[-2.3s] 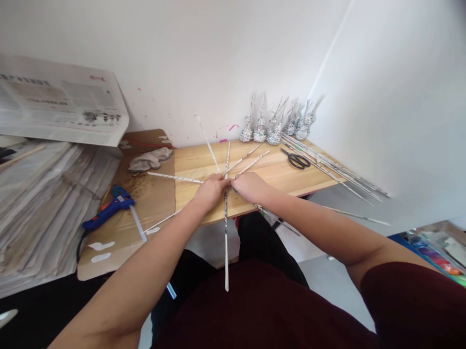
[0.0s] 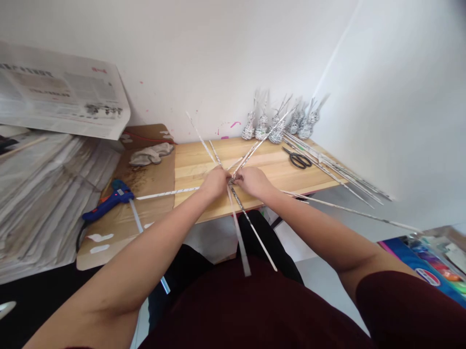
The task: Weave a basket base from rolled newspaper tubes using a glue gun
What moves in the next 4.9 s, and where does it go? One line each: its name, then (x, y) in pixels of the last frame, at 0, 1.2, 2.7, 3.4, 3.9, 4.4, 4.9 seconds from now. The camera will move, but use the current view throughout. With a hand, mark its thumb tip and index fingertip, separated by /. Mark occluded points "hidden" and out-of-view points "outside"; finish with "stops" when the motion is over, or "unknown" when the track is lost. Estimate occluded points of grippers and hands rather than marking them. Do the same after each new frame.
left hand: (228, 179)/(231, 181) (229, 186)/(238, 185) (222, 180)/(230, 179) (225, 181)/(221, 177) (225, 192)/(231, 191) (228, 192)/(238, 186) (226, 193)/(238, 190)
right hand: (235, 181)/(237, 182) (239, 184)/(239, 185) (246, 188)/(238, 186) (241, 190)/(234, 189) (241, 189)/(235, 189) (244, 187)/(236, 189) (260, 199)/(258, 197)

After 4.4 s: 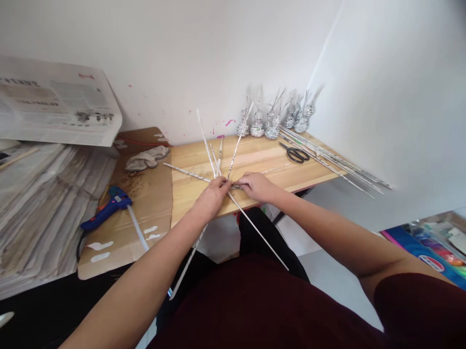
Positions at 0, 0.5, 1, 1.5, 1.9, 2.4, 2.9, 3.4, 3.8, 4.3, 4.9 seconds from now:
left hand: (225, 192)/(236, 185) (223, 192)/(236, 189) (227, 190)/(235, 188) (227, 188)/(232, 190) (228, 187)/(231, 189) (229, 188)/(229, 191) (230, 194)/(229, 194) (226, 193)/(232, 188) (225, 194)/(227, 193) (218, 198)/(222, 195) (203, 205)/(205, 206)
right hand: (241, 186)/(233, 187) (258, 196)/(256, 195) (258, 182)/(254, 184) (256, 208)/(254, 200) (248, 213)/(239, 209) (224, 209)/(229, 209) (212, 229)/(210, 226) (235, 184)/(233, 184) (235, 184)/(227, 182) (233, 188)/(223, 182) (223, 193)/(225, 189)

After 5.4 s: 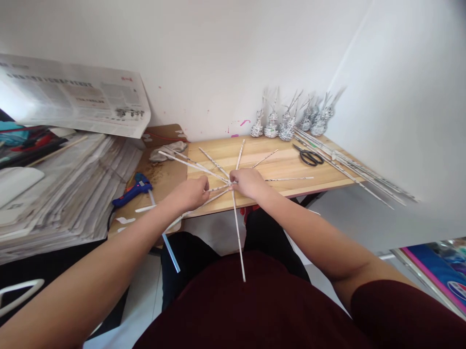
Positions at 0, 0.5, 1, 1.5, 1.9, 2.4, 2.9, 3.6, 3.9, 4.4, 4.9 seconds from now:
left hand: (209, 193)/(207, 191) (215, 187)/(219, 187) (221, 185)/(221, 185) (219, 183)/(219, 183) (218, 183)/(225, 179) (220, 178)/(223, 179) (220, 178)/(221, 171) stops
right hand: (230, 187)/(232, 182) (230, 185)/(232, 182) (230, 183)/(233, 184) (229, 184)/(233, 184) (227, 181)/(230, 181) (227, 182)/(227, 184) (225, 188)/(223, 188) (214, 173)/(219, 174) (220, 169)/(218, 169) (225, 174)/(217, 174) (224, 171)/(227, 172)

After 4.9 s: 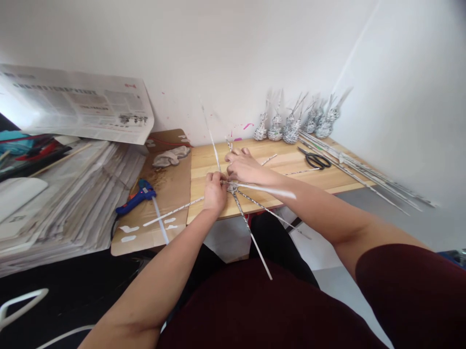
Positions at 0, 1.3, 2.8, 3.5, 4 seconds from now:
right hand: (228, 177)/(232, 177) (232, 183)/(228, 182) (228, 178)/(229, 179) (227, 178)/(228, 179) (225, 188)/(227, 180)

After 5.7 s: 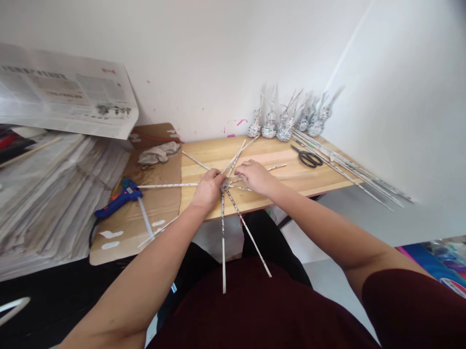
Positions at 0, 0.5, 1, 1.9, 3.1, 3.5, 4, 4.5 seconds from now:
left hand: (223, 180)/(227, 179) (222, 183)/(228, 181) (222, 182)/(227, 170) (222, 180)/(226, 180) (223, 182)/(229, 182) (225, 185)/(230, 184) (224, 188)/(232, 183) (221, 191)/(232, 187)

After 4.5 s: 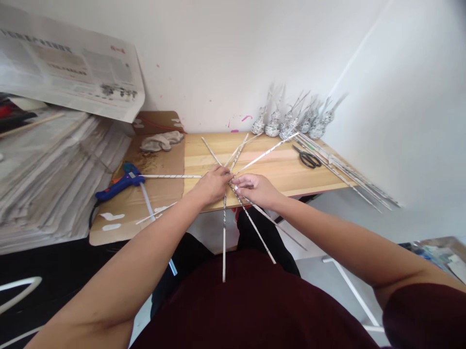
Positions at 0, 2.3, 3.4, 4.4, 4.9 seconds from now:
woven newspaper-tube basket base with spokes: (231, 179) (241, 176) stops
right hand: (237, 192)/(232, 186) (264, 197)/(257, 190) (247, 189)/(246, 189) (248, 172)/(242, 170) (246, 173)/(240, 171)

